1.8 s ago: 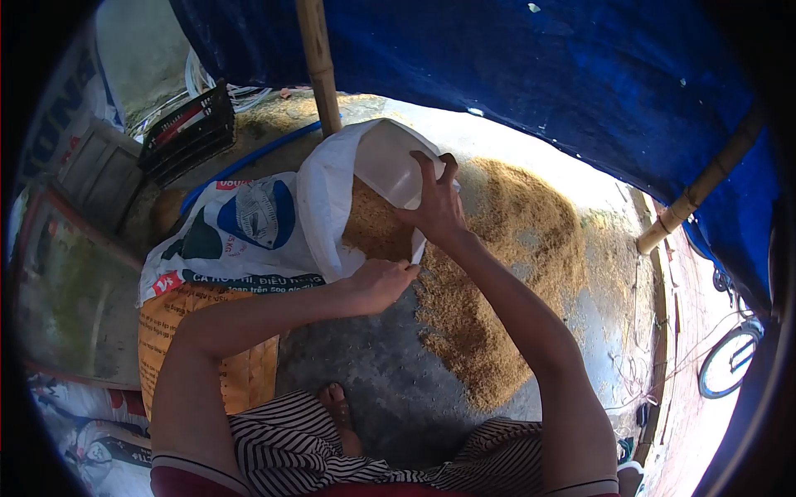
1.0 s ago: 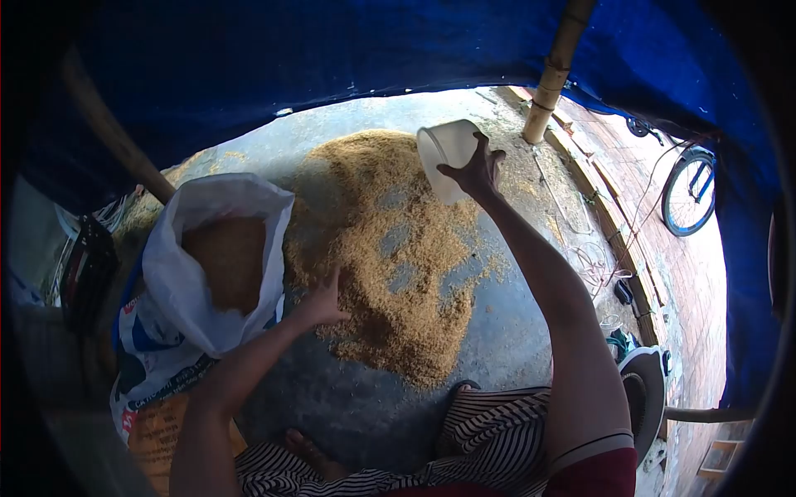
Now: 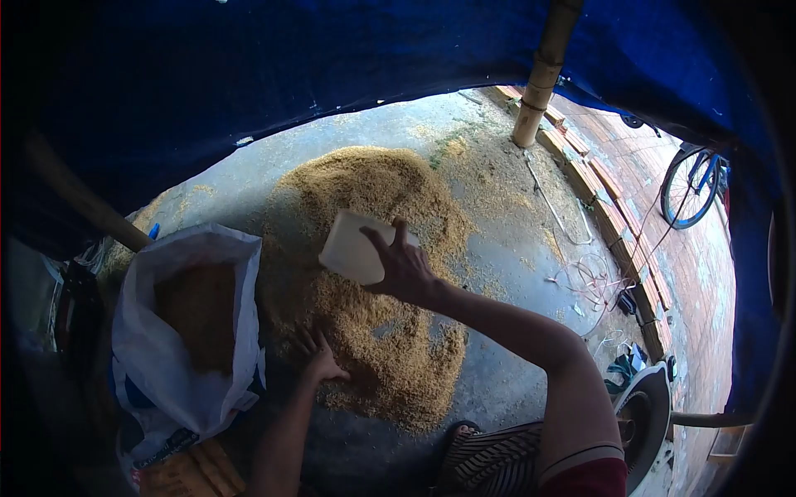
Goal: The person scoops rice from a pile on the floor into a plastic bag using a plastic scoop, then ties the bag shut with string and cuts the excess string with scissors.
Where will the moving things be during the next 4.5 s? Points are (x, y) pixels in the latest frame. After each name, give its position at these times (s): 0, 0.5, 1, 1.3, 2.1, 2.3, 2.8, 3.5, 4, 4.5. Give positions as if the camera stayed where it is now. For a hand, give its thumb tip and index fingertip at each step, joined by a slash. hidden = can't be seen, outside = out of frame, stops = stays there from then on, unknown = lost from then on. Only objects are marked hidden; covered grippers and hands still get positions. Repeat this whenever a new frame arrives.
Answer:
white plastic scoop tub: (364, 248) (437, 168) (376, 150) (383, 127) (347, 177) (331, 221) (343, 270) (325, 308) (368, 274) (353, 314)
right hand: (375, 284)/(369, 227) (424, 193)/(434, 154) (378, 181)/(385, 136) (381, 155)/(379, 116) (342, 200)/(326, 174) (337, 239)/(312, 218) (357, 301)/(322, 264) (370, 335)/(323, 299) (380, 308)/(355, 259) (376, 348)/(368, 288)

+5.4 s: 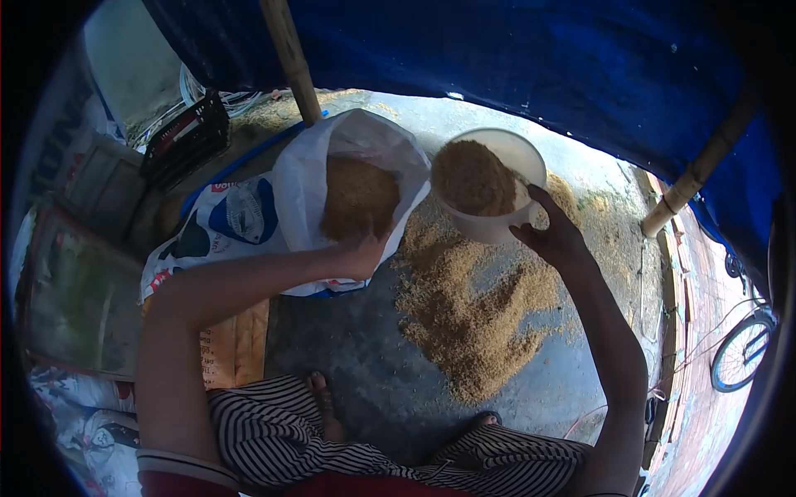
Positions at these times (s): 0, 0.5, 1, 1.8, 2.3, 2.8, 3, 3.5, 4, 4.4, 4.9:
white plastic scoop tub: (489, 185) (368, 141) (356, 143) (510, 203) (501, 218) (441, 241) (472, 273) (573, 260) (536, 280) (524, 282) (544, 264)
white printed woven sack: (296, 211) (285, 215) (284, 217) (309, 209) (309, 209) (310, 203) (316, 202) (319, 213) stops
left hand: (362, 265)/(388, 221) (365, 281)/(392, 248) (360, 281)/(390, 250) (410, 319)/(437, 300) (415, 256)/(416, 216) (394, 237)/(389, 195) (404, 255)/(413, 214) (448, 350)/(455, 290) (463, 355)/(473, 296) (480, 333)/(485, 281) (458, 302)/(467, 280)
right hand: (522, 217)/(523, 191) (362, 177)/(397, 127) (363, 183)/(361, 132) (504, 210)/(548, 191) (495, 242)/(496, 206) (456, 272)/(432, 246) (490, 307)/(470, 278) (560, 286)/(584, 247) (529, 314)/(547, 268) (521, 317)/(546, 272) (547, 297)/(556, 278)

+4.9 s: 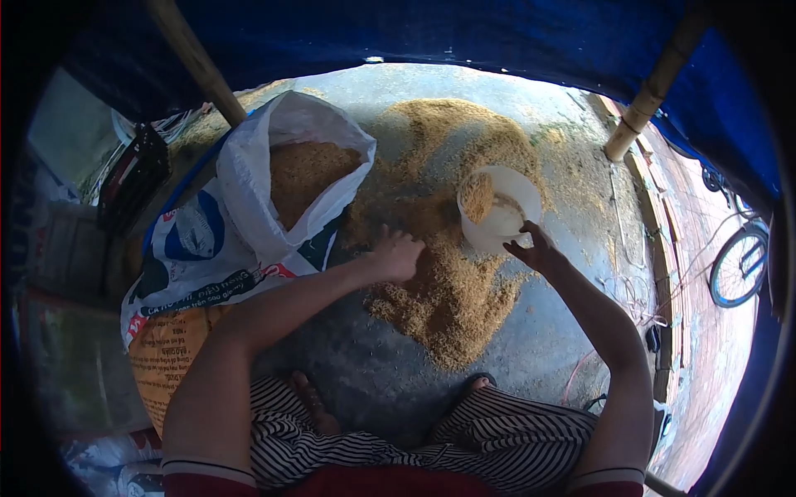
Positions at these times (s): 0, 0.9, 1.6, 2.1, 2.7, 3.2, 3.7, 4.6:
white printed woven sack: (252, 214) (252, 219) (241, 228) (230, 203) (197, 134) (206, 82) (197, 102) (263, 114)
left hand: (410, 269)/(416, 244) (301, 227)/(304, 208) (217, 201)/(208, 172) (149, 162)/(156, 161) unknown
right hand: (510, 243)/(517, 221) (340, 191)/(353, 185) (331, 173)/(329, 173) (278, 130)/(277, 135) outside unknown

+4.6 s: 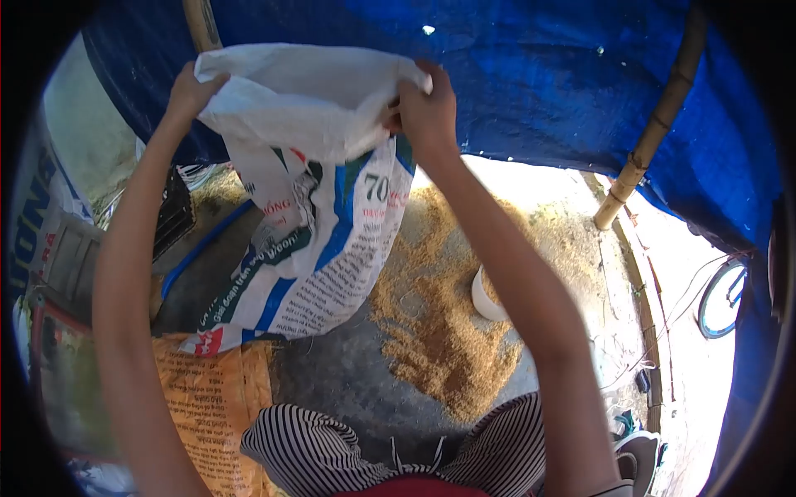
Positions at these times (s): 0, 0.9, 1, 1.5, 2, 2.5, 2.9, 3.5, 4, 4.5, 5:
white printed woven sack: (317, 199) (402, 150) (387, 139) hidden hidden hidden hidden hidden hidden hidden hidden
left hand: (225, 73)/(205, 65) (336, 61)/(311, 92) (282, 80)/(263, 111) unknown
right hand: (403, 85)/(419, 66) (525, 204)/(527, 204) (519, 184)/(512, 185) unknown

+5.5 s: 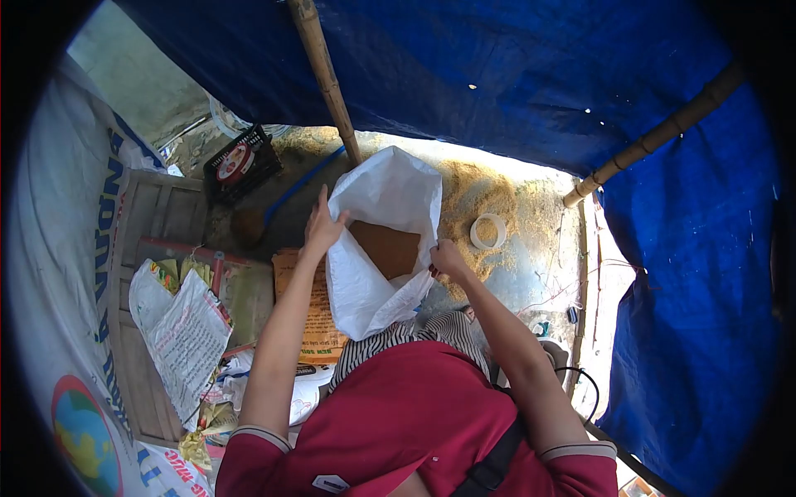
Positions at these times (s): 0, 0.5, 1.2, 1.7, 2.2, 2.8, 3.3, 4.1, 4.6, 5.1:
white printed woven sack: (384, 245) (385, 245) (378, 214) (377, 215) (378, 218) (344, 240) (378, 235) (389, 236) (413, 250) (409, 231)
left hand: (341, 210)/(325, 187) (343, 262)/(309, 229) (303, 191)/(304, 187) (315, 189)/(315, 192) (353, 219)/(336, 185) (298, 259)/(295, 248) (327, 257)/(320, 239) (343, 251)/(332, 232) (392, 218)/(380, 205) (396, 256)/(388, 218)
right hand: (433, 248)/(431, 254) (425, 204)/(465, 187) (454, 185)/(449, 175) (447, 206)/(445, 203) (420, 226)/(434, 220) (369, 231)/(369, 227) (431, 216)/(429, 212) (428, 230)/(430, 229) (401, 255)/(411, 235) (426, 237)/(427, 226)

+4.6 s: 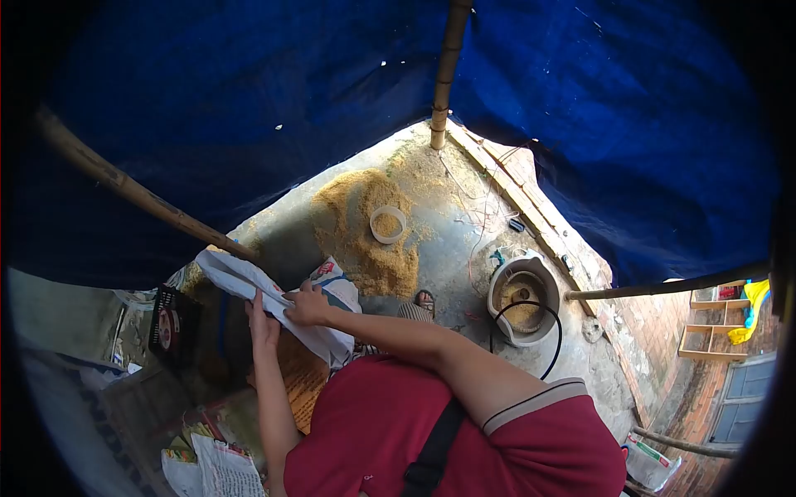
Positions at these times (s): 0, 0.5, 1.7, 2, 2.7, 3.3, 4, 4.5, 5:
white printed woven sack: (298, 302) (289, 289) (273, 292) (283, 305) (286, 321) (294, 311) (277, 295) (286, 289) (273, 302)
left hand: (261, 292)/(253, 288) (287, 317)/(262, 294) (283, 309)/(270, 306) (310, 329)/(295, 323) (299, 326)/(281, 320) (273, 316)/(268, 307) (268, 318)/(237, 295) (275, 343)/(275, 335) (293, 317)/(244, 293)
right hand: (289, 314)/(288, 292) (310, 281)/(306, 271) (291, 310)/(286, 268) (269, 288)/(271, 252) (296, 315)/(283, 316) (331, 329)/(306, 289) (281, 306)/(283, 284) (275, 286)/(276, 274) (278, 307)/(272, 292)

